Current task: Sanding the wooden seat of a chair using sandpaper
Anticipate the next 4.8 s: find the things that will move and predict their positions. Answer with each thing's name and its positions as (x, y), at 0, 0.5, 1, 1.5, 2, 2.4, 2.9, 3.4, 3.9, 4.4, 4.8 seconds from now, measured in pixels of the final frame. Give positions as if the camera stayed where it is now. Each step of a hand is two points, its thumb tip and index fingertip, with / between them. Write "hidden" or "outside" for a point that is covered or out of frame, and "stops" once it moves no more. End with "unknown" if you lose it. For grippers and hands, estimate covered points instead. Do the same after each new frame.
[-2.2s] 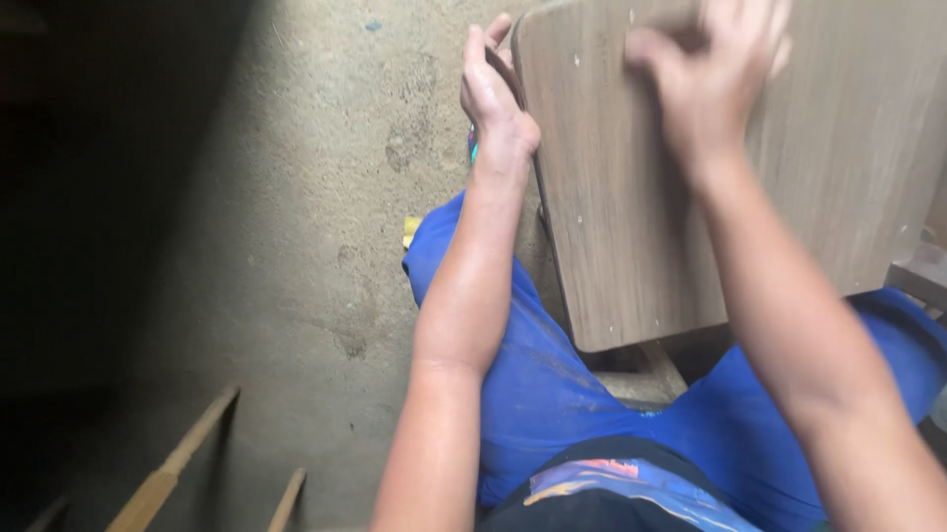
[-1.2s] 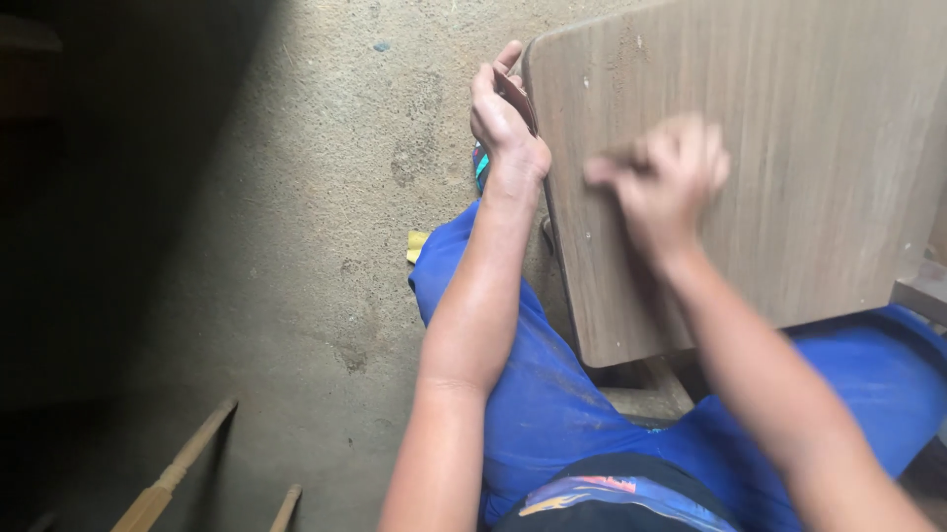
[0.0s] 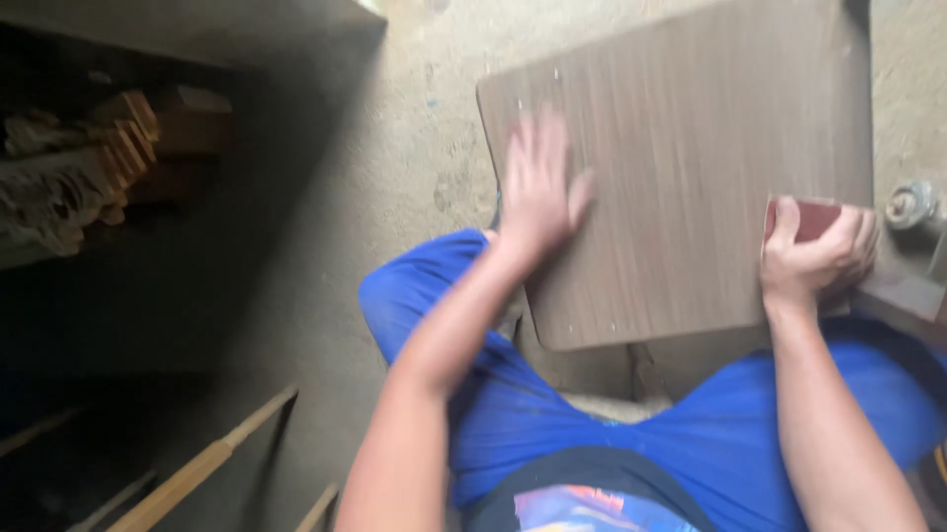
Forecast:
red sandpaper piece: (520, 163) (481, 128) (497, 130) (481, 146) (494, 125) (505, 84) (511, 85) (507, 98) (500, 86) (498, 85) (492, 80)
folded red sandpaper: (806, 225) (799, 227) (800, 220) (802, 213) (801, 222) (754, 277) (774, 286) (785, 248) (775, 136) outside (773, 58)
left hand: (590, 189)/(561, 136) (560, 164)/(520, 119) (583, 171)/(539, 125) (565, 186)/(518, 142) (573, 145)/(524, 104) (588, 94)/(535, 60) (594, 93)/(540, 57) (589, 110)/(535, 70) (585, 99)/(530, 62) stops
right hand: (784, 201)/(823, 222) (783, 194)/(818, 220) (782, 195)/(817, 216) (782, 191)/(818, 212) (783, 191)/(820, 215) (731, 280)/(750, 248) (733, 289)/(779, 250) (746, 253)/(794, 211) (732, 150)/(783, 104) (735, 36)/outside (724, 89)/(784, 38)

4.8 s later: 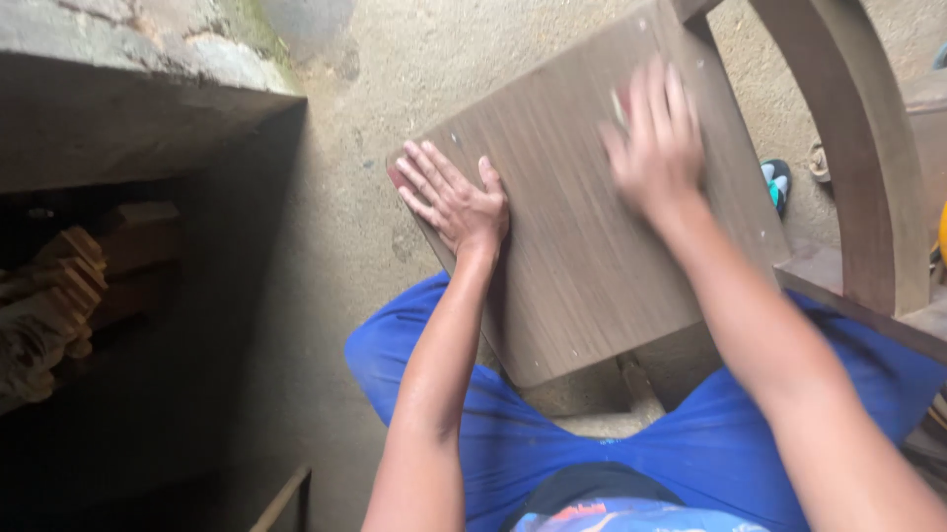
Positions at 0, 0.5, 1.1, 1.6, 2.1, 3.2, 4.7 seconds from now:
wooden chair: (595, 195) (600, 199) (597, 202) (600, 205) (594, 202) (630, 136) (628, 139)
folded red sandpaper: (636, 102) (680, 206) (623, 230) (634, 287) (634, 306) (641, 209) (611, 100)
left hand: (487, 166)/(425, 149) (490, 166)/(427, 150) (488, 165)/(428, 150) (493, 169)/(433, 152) (490, 171)/(431, 153) (457, 66)/(455, 78) (468, 92)/(462, 91)
right hand: (605, 136)/(639, 85) (649, 215)/(682, 169) (591, 244)/(616, 195) (605, 308)/(627, 260) (607, 322)/(624, 271) (607, 232)/(633, 176) (574, 142)/(615, 84)

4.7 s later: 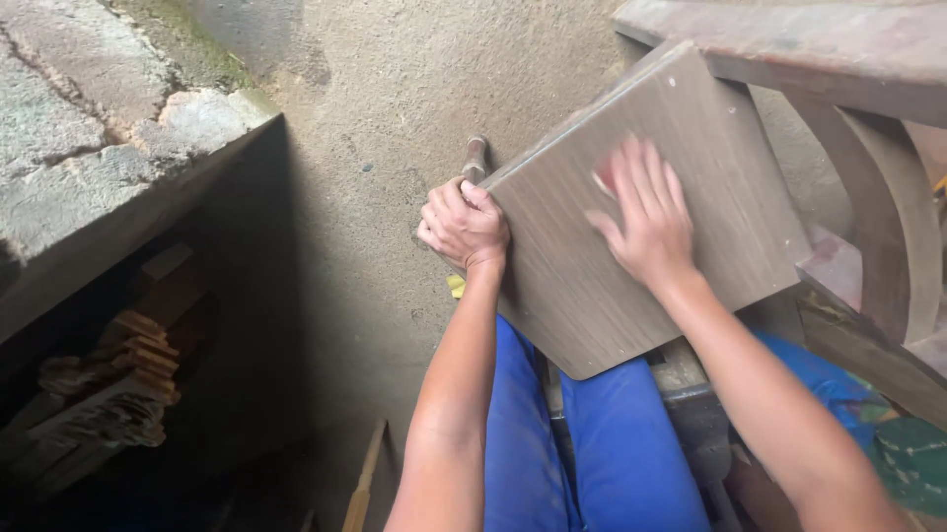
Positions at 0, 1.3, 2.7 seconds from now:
folded red sandpaper: (617, 173) (659, 185) (671, 192)
left hand: (470, 189)/(462, 180) (457, 180)/(457, 175) (450, 186)/(446, 180)
right hand: (586, 217)/(618, 157) (651, 191)/(648, 167) (621, 216)/(656, 177)

